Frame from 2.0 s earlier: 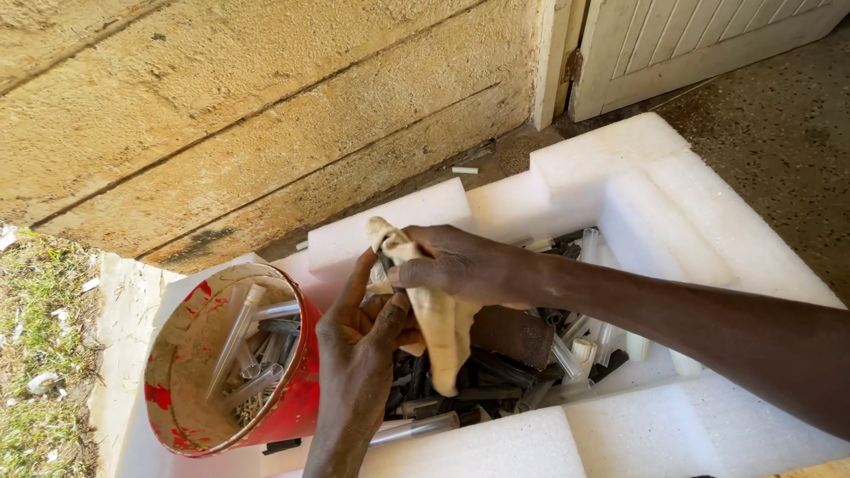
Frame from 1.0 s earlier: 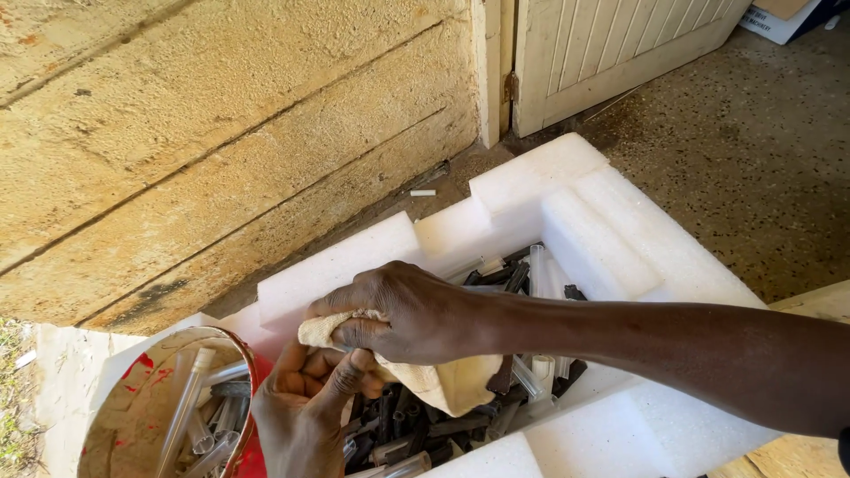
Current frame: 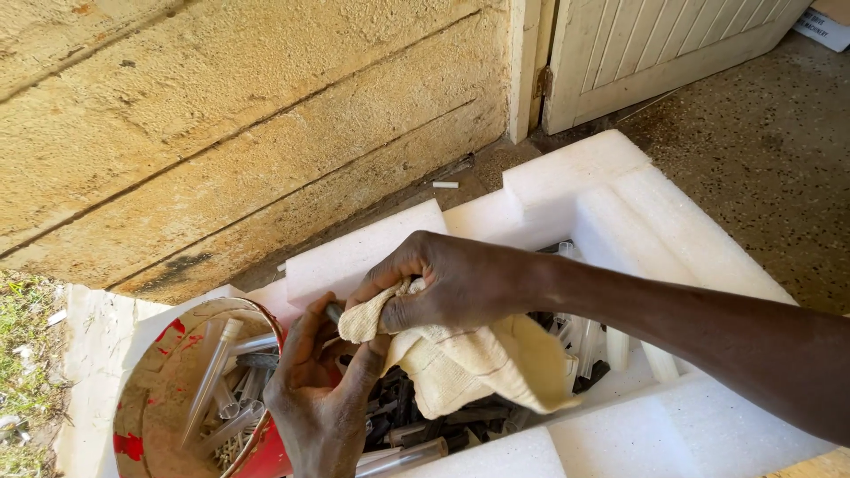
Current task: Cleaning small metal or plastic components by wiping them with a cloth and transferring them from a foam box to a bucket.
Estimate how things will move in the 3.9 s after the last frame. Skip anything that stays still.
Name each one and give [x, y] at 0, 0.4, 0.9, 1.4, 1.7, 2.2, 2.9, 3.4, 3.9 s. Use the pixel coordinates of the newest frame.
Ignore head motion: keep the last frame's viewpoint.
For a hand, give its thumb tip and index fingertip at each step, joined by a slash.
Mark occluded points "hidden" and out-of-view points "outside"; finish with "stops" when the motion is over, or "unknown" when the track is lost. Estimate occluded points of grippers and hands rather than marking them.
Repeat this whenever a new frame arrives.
cream cloth: [465, 358] [422, 370] [466, 371] [462, 359] [452, 356] [447, 339] [454, 303] [478, 292] [482, 298]
short black tube: [333, 313] [353, 320] [358, 354] [347, 319] [329, 325] [200, 371] hidden hidden hidden
left hand: [383, 334]/[341, 289] [383, 340]/[348, 270] [395, 347]/[345, 290] [402, 346]/[354, 294] [378, 341]/[317, 299] [230, 379]/[157, 347] [415, 375]/[421, 338] [396, 357]/[407, 331] [413, 342]/[398, 307]
right hand: [368, 324]/[338, 312] [355, 299]/[332, 297] [367, 337]/[354, 322] [390, 344]/[364, 331] [372, 328]/[352, 312] [376, 299]/[365, 288] [391, 256]/[382, 240] [398, 243]/[392, 233] [402, 259]/[392, 248]

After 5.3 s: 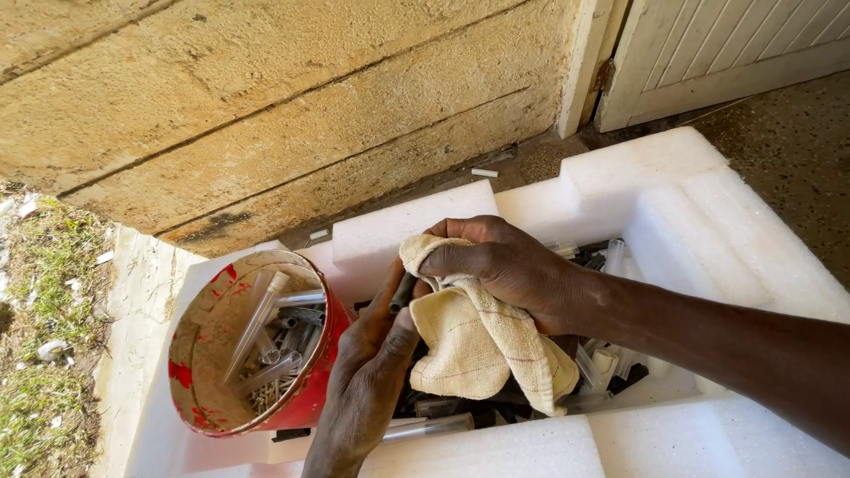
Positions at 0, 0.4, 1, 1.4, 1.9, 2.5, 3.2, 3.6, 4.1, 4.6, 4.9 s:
cream cloth: [478, 332] [471, 343] [512, 359] [514, 355] [493, 362] [510, 368] [516, 358] [516, 353] [511, 340] [514, 311] [520, 287]
short black tube: [402, 292] hidden hidden hidden [409, 293] [416, 299] [365, 295] [333, 292] hidden hidden hidden
left hand: [416, 318]/[415, 249] [400, 298]/[383, 248] [441, 330]/[401, 262] [460, 331]/[371, 253] [441, 320]/[356, 252] [451, 325]/[362, 249] [460, 325]/[370, 258] [383, 301]/[271, 268] [288, 319]/[260, 287] [438, 358]/[446, 326] [413, 340]/[435, 322]
right hand: [417, 265]/[410, 266] [410, 277]/[396, 276] [422, 305]/[409, 298] [442, 307]/[409, 294] [410, 274]/[403, 307] [402, 292]/[417, 324] [406, 285]/[425, 308] [403, 289]/[431, 337] [408, 265]/[421, 305] [423, 226]/[444, 255] [432, 206]/[463, 227]

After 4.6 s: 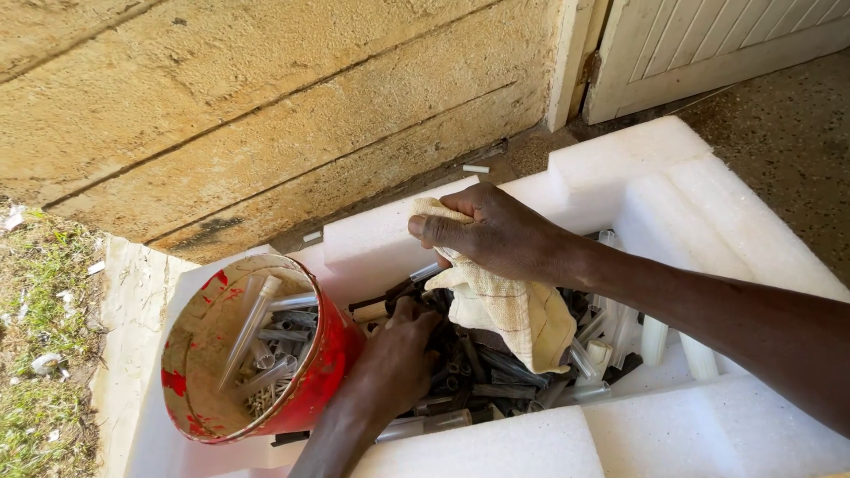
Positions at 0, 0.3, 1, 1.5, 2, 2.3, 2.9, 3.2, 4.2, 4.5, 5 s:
cream cloth: [507, 305] [512, 282] [495, 304] [500, 317] [512, 372] [516, 347] [468, 343] [481, 358] [531, 298] [524, 232] [537, 288]
short black tube: hidden hidden [407, 254] [402, 257] [397, 260] [398, 262] [400, 266] [417, 271] [326, 301] hidden hidden
left hand: [435, 356]/[442, 323] [409, 338]/[431, 319] [393, 281]/[392, 260] [455, 302]/[389, 231] [428, 318]/[395, 245] [442, 303]/[420, 253] [426, 290]/[387, 232] [421, 303]/[399, 233] [375, 314]/[305, 272] [275, 323]/[208, 292] [427, 344]/[444, 320]
right hand: [413, 224]/[436, 253] [422, 203]/[454, 224] [411, 224]/[441, 244] [411, 258]/[413, 261] [393, 297]/[392, 275] [405, 290]/[415, 264] [403, 237]/[407, 280] [407, 230]/[398, 290] [439, 209]/[438, 215] [468, 144]/[459, 173] [437, 227]/[451, 226]

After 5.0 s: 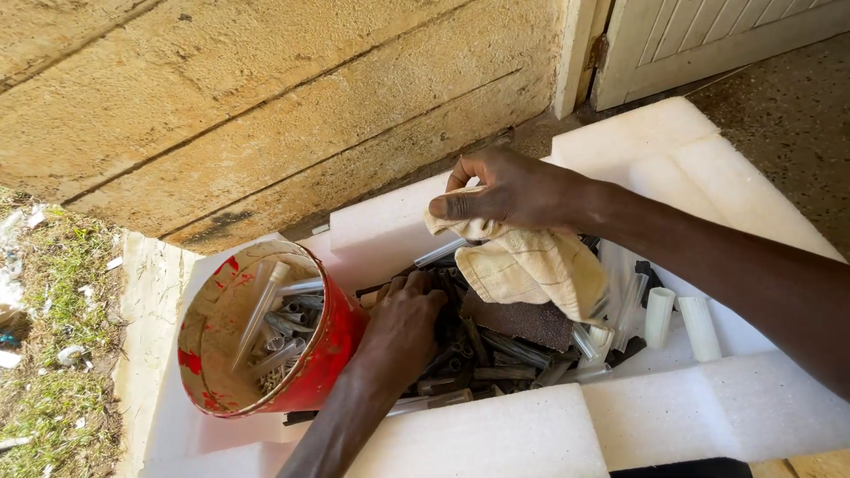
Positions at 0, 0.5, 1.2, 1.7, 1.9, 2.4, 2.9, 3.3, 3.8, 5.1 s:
cream cloth: [531, 266] [503, 253] [497, 310] [491, 323] [480, 312] [478, 315] [481, 322] [500, 320] [528, 322] [527, 266]
short black tube: hidden hidden hidden [405, 275] [412, 264] [421, 264] [412, 268] hidden hidden hidden
left hand: [428, 326]/[445, 303] [422, 281]/[420, 259] [437, 289]/[404, 240] [432, 284]/[393, 235] [433, 285]/[389, 225] [445, 297]/[394, 225] [433, 292]/[383, 227] [455, 298]/[409, 243] [462, 306]/[399, 249] [437, 343]/[445, 324]
right hand: [432, 207]/[448, 208] [426, 211]/[431, 204] [402, 269]/[412, 250] [394, 252]/[409, 260] [397, 224]/[399, 250] [401, 207]/[402, 270] [393, 228]/[404, 276] [403, 272]/[425, 289] [421, 292]/[462, 289] [439, 214]/[451, 222]

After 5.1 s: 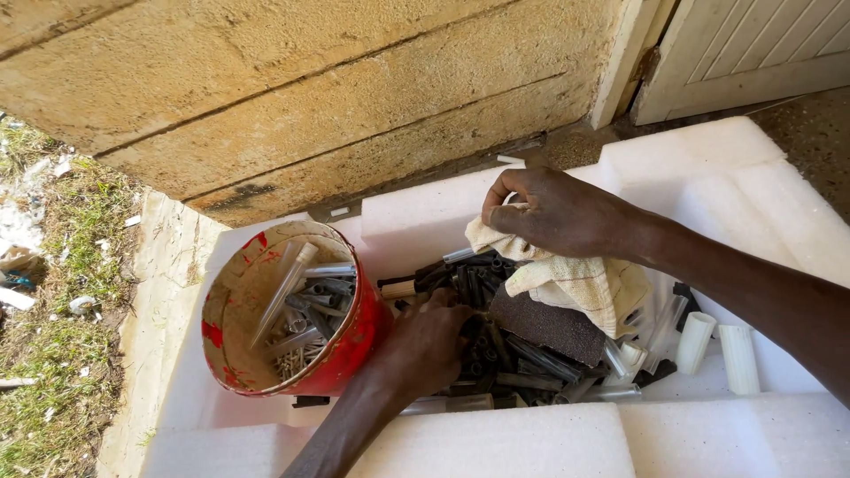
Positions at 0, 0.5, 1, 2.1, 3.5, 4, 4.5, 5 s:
cream cloth: [571, 279] [551, 269] [570, 280] [557, 310] [529, 312] [536, 322] [553, 322] [564, 242]
short black tube: hidden hidden hidden [414, 232] [425, 253] [440, 268] [462, 278] [369, 274]
left hand: [460, 344]/[469, 326] [464, 298]/[461, 295] [471, 273]/[473, 268] [488, 268]/[447, 207] [464, 268]/[424, 192] [485, 272]/[442, 196] [484, 296]/[455, 222] [307, 277]/[198, 228]
right hand: [486, 213]/[494, 222] [490, 237]/[479, 224] [490, 237]/[477, 216] [458, 237]/[454, 233] [465, 193]/[443, 229] [457, 218]/[449, 263] [455, 243]/[470, 256] [500, 141]/[514, 162]

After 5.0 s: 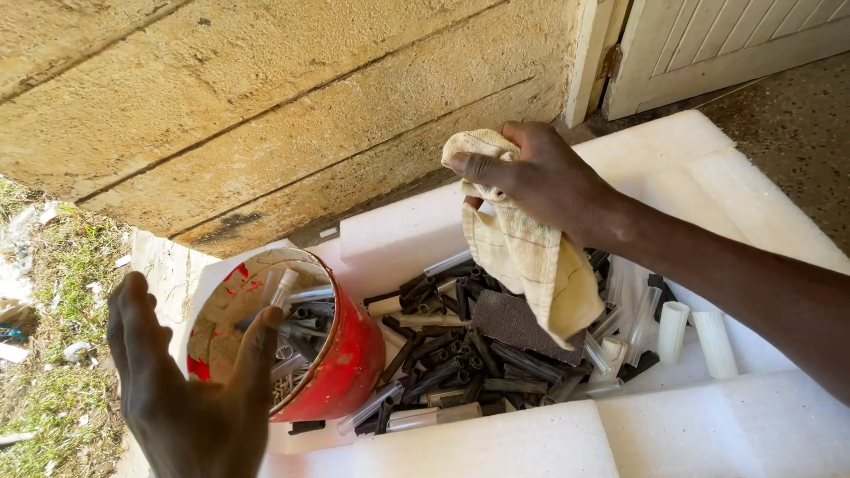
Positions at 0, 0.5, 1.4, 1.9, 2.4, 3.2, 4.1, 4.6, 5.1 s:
cream cloth: [525, 252] [509, 284] [525, 321] [539, 349] [480, 332] [488, 331] [522, 319] [552, 244] [556, 252]
short black tube: [348, 299] [249, 305] stops
short black tube: hidden hidden hidden hidden [403, 262] [391, 262] [387, 280] [292, 286] [292, 286]
left hand: [277, 312]/[164, 277] [461, 301]/[454, 292] [452, 288]/[440, 254] [451, 305]/[384, 233] [431, 281]/[377, 230] [426, 289]/[386, 223] [412, 297]/[361, 247] [373, 303]/[339, 259] [495, 359]/[493, 343]
right hand: [453, 162]/[470, 180] [438, 237]/[434, 230] [421, 276]/[423, 266] [437, 301]/[412, 290] [414, 244]/[399, 268] [409, 254]/[401, 286] [429, 272]/[471, 278] [463, 143]/[523, 179] [461, 184]/[473, 190]

